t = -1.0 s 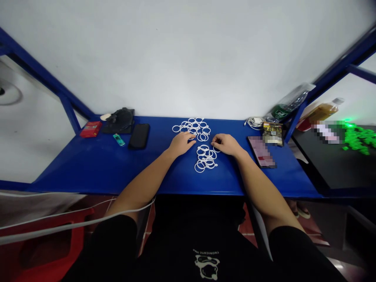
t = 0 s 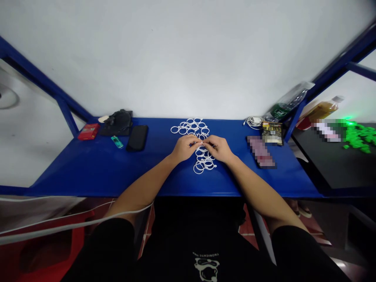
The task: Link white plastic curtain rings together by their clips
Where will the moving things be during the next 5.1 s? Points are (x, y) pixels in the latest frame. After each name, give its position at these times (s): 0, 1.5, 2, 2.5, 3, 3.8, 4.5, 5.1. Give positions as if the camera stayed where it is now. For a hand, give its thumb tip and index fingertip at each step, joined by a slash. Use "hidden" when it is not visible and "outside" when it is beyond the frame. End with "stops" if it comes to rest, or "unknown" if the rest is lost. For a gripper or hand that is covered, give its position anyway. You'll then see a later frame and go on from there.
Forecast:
white curtain ring: (201, 145) (191, 154) stops
white curtain ring: (205, 131) (206, 132) (203, 138) (203, 138) (202, 141) hidden hidden hidden
white curtain ring: hidden hidden (207, 129) (207, 129) (207, 129) (216, 147) (202, 144) (199, 144)
left hand: (202, 142)/(202, 143) (197, 135)/(198, 130) (202, 140)/(203, 137) (202, 141)/(203, 133) (200, 141)/(201, 141) (203, 148)/(204, 144) (202, 145)/(203, 144) (200, 143)/(199, 145)
right hand: (203, 143)/(201, 145) (207, 136)/(205, 137) (203, 143)/(201, 144) (205, 138)/(205, 137) (203, 141)/(201, 142) (215, 138)/(210, 135) (202, 142)/(202, 142) (204, 136)/(202, 138)

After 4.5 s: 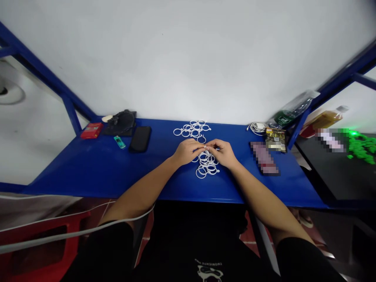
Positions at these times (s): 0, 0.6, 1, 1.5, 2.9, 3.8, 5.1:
left hand: (205, 149)/(205, 148) (203, 147)/(202, 149) (204, 151)/(203, 153) (200, 146)/(201, 144) (204, 144)/(204, 146) (189, 138)/(189, 137) (188, 137)/(190, 137)
right hand: (205, 147)/(205, 147) (207, 141)/(205, 142) (205, 146)/(204, 142) (209, 147)/(209, 146) (206, 146)/(203, 146) (215, 146)/(211, 146) (211, 144)/(209, 144)

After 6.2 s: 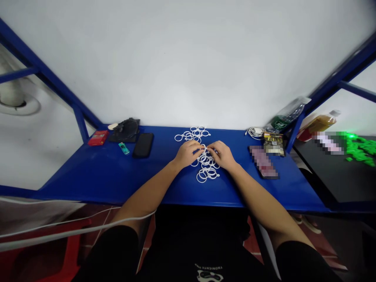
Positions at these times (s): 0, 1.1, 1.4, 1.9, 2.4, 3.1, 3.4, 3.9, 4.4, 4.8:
white curtain ring: hidden (191, 141) (204, 143) (203, 149) (206, 149) (206, 150) hidden hidden hidden hidden
white curtain ring: hidden hidden hidden (197, 140) (197, 140) (197, 140) (197, 141) (202, 140) (205, 147) (206, 147)
left hand: (203, 149)/(204, 148) (192, 140)/(195, 138) (198, 146)/(202, 141) (202, 149)/(204, 149) (205, 150)/(200, 151) (203, 148)/(201, 147) (195, 144)/(194, 141) (198, 144)/(197, 144) (205, 149)/(204, 149) (205, 147)/(203, 149)
right hand: (208, 148)/(206, 149) (211, 147)/(208, 145) (208, 149)/(206, 145) (205, 151)/(203, 150) (207, 150)/(206, 152) (209, 153)/(207, 150) (209, 148)/(210, 145) (206, 147)/(205, 141) (207, 151)/(203, 149) (209, 147)/(205, 147)

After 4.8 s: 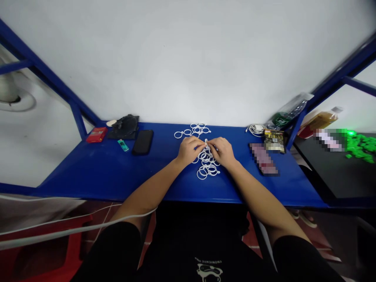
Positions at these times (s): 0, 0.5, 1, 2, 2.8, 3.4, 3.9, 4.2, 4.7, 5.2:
white curtain ring: (196, 135) (195, 136) (197, 146) hidden hidden hidden hidden hidden hidden hidden
white curtain ring: (178, 135) (178, 135) (178, 135) (179, 135) (200, 146) (201, 145) hidden hidden hidden hidden
white curtain ring: (187, 132) (187, 132) (187, 132) (187, 132) (187, 132) (187, 132) (187, 132) (188, 132) (192, 137) (202, 146)
left hand: (206, 144)/(204, 146) (196, 142)/(195, 134) (197, 142)/(196, 142) (184, 134)/(185, 131) (203, 147)/(206, 142) (202, 145)/(202, 141) (198, 138)/(200, 137) (189, 139)/(192, 135) (191, 138)/(194, 137) (203, 148)/(206, 145)

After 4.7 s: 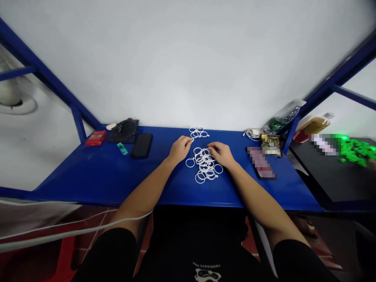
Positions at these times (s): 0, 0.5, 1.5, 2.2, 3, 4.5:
white curtain ring: (190, 141) (200, 150) (200, 154) (205, 149) hidden hidden
white curtain ring: (204, 134) (204, 134) (204, 134) (204, 134) (204, 134) (203, 150)
left hand: (190, 142)/(192, 141) (201, 152)/(204, 149) (198, 151)/(202, 153) (204, 151)/(207, 150) (205, 156)/(206, 150) (202, 150)/(201, 151)
right hand: (210, 148)/(207, 146) (205, 150)/(205, 152) (203, 152)/(203, 156) (206, 150)/(207, 151) (209, 139)/(209, 135) (204, 149)/(203, 149)

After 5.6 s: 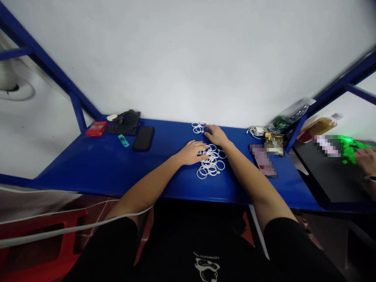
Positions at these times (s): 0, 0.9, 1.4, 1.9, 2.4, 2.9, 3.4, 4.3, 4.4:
pile of white curtain rings: (209, 162) (209, 162) (209, 162) (209, 162) (209, 162) (209, 162) (209, 162) (201, 142) (201, 139)
white curtain ring: (204, 129) (210, 135) (206, 142) (204, 143) hidden hidden hidden hidden hidden
white curtain ring: (197, 130) (197, 130) (197, 130) (197, 130) (197, 130) (202, 133) (209, 146) hidden hidden
left hand: (209, 157)/(209, 148) (203, 148)/(203, 144) (204, 144)/(205, 141) (204, 143)/(203, 144) (206, 152)/(205, 152) (200, 143)/(201, 140) (203, 146)/(203, 143) (201, 149)/(197, 132) (201, 156)/(198, 132)
right hand: (205, 132)/(203, 126) (215, 137)/(213, 135) (205, 143)/(204, 142) (205, 143)/(204, 145) (213, 136)/(209, 131) (204, 136)/(202, 135) (204, 144)/(202, 145) (199, 149)/(200, 133) (198, 145)/(201, 130)

